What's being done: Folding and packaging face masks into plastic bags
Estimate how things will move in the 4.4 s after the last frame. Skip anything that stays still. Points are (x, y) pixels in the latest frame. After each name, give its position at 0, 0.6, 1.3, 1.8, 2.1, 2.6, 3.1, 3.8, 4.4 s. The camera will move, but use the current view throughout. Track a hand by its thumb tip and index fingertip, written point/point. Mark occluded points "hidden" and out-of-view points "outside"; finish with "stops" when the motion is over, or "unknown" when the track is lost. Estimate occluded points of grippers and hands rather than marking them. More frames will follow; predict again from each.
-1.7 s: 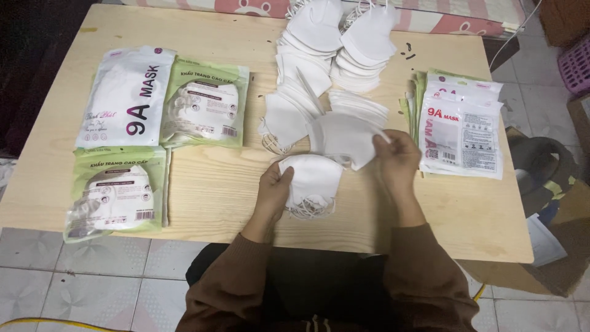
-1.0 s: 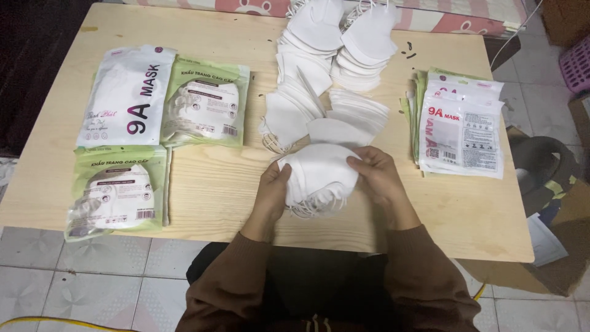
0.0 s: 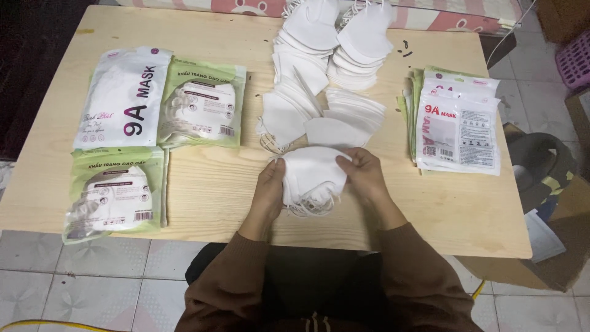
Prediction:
white face mask: (334, 135) (328, 137) (342, 131) (314, 179) (316, 179) (314, 176) hidden hidden hidden
white face mask: hidden hidden hidden (347, 130) (347, 130) (356, 129) (317, 174) (317, 179) hidden
white face mask: hidden hidden hidden hidden hidden hidden (348, 130) (348, 130) (341, 148)
left hand: (280, 158)/(291, 156) (293, 171)/(298, 159) (293, 173)/(303, 166) (292, 165)/(298, 165) (296, 168)/(298, 165) (290, 166)/(297, 160) (287, 164)/(296, 178) (292, 165)/(301, 162) (293, 166)/(300, 164)
right hand: (338, 156)/(341, 153) (337, 149)/(355, 130) (364, 138)/(369, 132) (332, 171)/(336, 162) (359, 145)/(367, 128) (384, 131)/(387, 130) (338, 160)/(339, 154) (363, 142)/(373, 127) (371, 138)/(371, 134)

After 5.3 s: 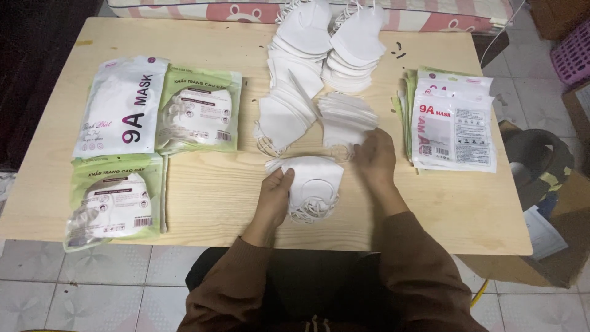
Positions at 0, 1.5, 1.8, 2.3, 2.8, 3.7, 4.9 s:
fanned pile of white face masks: (347, 120) (350, 122) (345, 133) (347, 133) (339, 139) (343, 129) (343, 129)
white face mask: hidden hidden hidden hidden hidden (353, 131) (319, 182)
right hand: (358, 144)/(369, 132) (359, 135)/(366, 123) (354, 142)/(368, 116) (365, 138)/(370, 117) (336, 167)/(356, 121) (374, 130)/(377, 127) (356, 146)/(377, 121)

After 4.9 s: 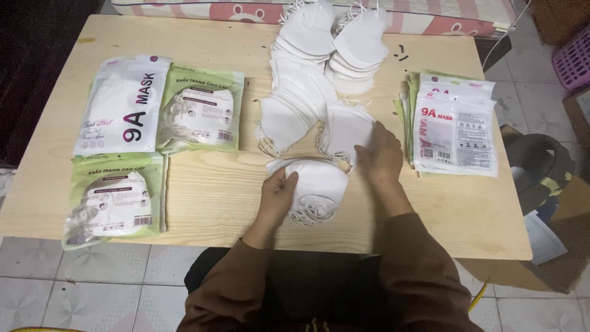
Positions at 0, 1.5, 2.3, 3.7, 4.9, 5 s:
white face mask: (349, 131) (323, 173) (321, 183) hidden hidden hidden
white face mask: hidden (352, 125) (352, 125) (323, 174) (323, 176) (322, 179)
left hand: (288, 178)/(293, 173) (289, 166)/(295, 167) (297, 173)/(304, 166) (288, 167)/(299, 166) (285, 165)/(298, 163) (285, 164)/(298, 163)
right hand: (358, 147)/(379, 123) (339, 166)/(338, 157) (338, 161)/(339, 155) (342, 157)/(345, 148) (343, 161)/(347, 153) (341, 165)/(345, 156)

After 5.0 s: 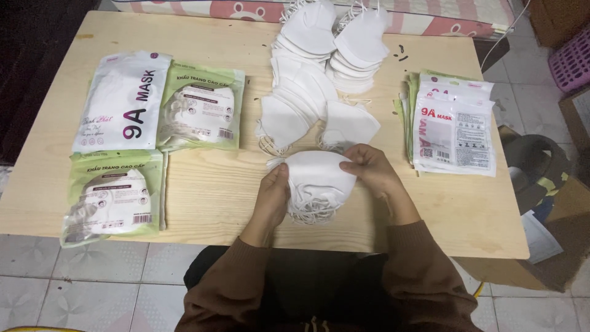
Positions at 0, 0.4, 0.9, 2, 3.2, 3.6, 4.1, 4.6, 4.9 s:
stack of white face masks: (312, 195) (309, 194) (315, 193) (367, 145) (365, 128) stops
white face mask: (321, 178) (330, 169) (316, 181) (291, 166) (310, 183) (305, 178) (295, 170) (295, 177) (295, 170)
white face mask: hidden hidden hidden hidden (338, 149) (340, 151) (336, 164) (338, 179) (344, 193)
left hand: (284, 162)/(298, 161) (289, 170)/(294, 163) (296, 168)/(299, 166) (267, 161)/(271, 159) (293, 168)/(299, 166) (286, 165)/(293, 163) (278, 166)/(286, 161) (275, 166)/(284, 162) (281, 164)/(286, 156)
right hand: (340, 163)/(344, 155) (347, 154)/(351, 147) (330, 170)/(334, 164) (350, 152)/(372, 118) (352, 152)/(357, 138) (358, 148)/(361, 137) (355, 145)/(356, 141) (343, 157)/(342, 154) (338, 169)/(336, 166)

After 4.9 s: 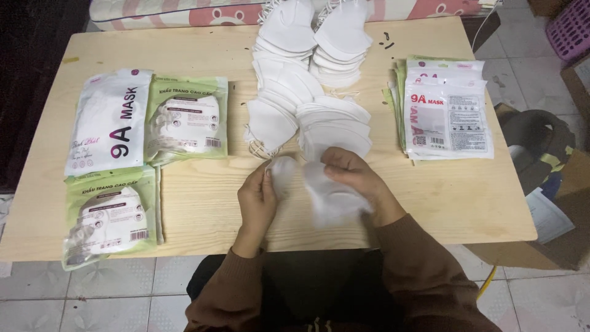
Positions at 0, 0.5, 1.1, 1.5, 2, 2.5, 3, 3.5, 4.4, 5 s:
white face mask: (334, 194) (301, 185) (297, 183) (297, 182) (281, 178) hidden hidden hidden hidden hidden
white face mask: hidden (332, 145) (332, 145) (329, 146) (320, 178) (306, 189) (300, 185) (299, 184) hidden hidden
white face mask: hidden hidden hidden hidden hidden (330, 147) (330, 147) (330, 155) (310, 182) (302, 184)
white face mask: hidden hidden hidden hidden hidden hidden hidden hidden (336, 206) (328, 218)
left hand: (266, 170)/(271, 162) (270, 170)/(281, 163) (272, 170)/(280, 165) (271, 171)/(279, 165) (267, 176)/(272, 169) (277, 176)/(285, 168) (278, 175)/(283, 167) (277, 172)/(282, 165) (267, 174)/(273, 166) (274, 172)/(282, 165)
right hand: (325, 170)/(323, 167) (311, 164)/(312, 161) (340, 152)/(347, 133) (342, 154)/(348, 140) (320, 162)/(323, 154) (302, 177)/(306, 173) (323, 154)/(326, 145) (346, 149)/(349, 140) (317, 172)/(319, 163) (309, 170)/(312, 165)

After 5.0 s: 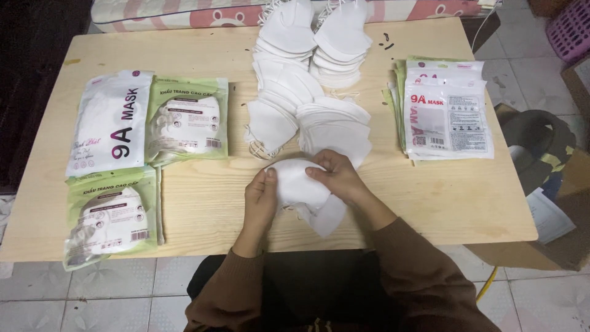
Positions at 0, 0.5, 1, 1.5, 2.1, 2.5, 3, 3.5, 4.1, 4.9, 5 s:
white face mask: (301, 183) (263, 164) (233, 166) (194, 189) (246, 205) (218, 201) (275, 214) hidden hidden hidden hidden
white face mask: (327, 217) (307, 199) (305, 212) (304, 203) (303, 207) (314, 177) (331, 197) (316, 205) (307, 187) (282, 184) hidden
white face mask: hidden hidden hidden hidden hidden hidden (337, 151) (337, 151) (337, 151) (324, 172) (307, 188)
left hand: (273, 171)/(281, 164) (240, 167)/(240, 156) (207, 173)/(205, 165) (161, 187)/(156, 179) (226, 183)/(225, 172) (196, 185)/(195, 176) (258, 180)/(259, 167) (286, 185)/(297, 177) (283, 174)/(287, 164) (270, 174)/(274, 167) (274, 174)/(280, 167)
right hand: (308, 169)/(312, 164) (323, 197)/(336, 188) (313, 203)/(301, 188) (320, 203)/(314, 190) (305, 206)/(312, 181) (321, 173)/(329, 166) (338, 194)/(338, 183) (315, 193)/(317, 187) (347, 153)/(355, 132) (337, 157)/(339, 149) (323, 171)/(323, 162)

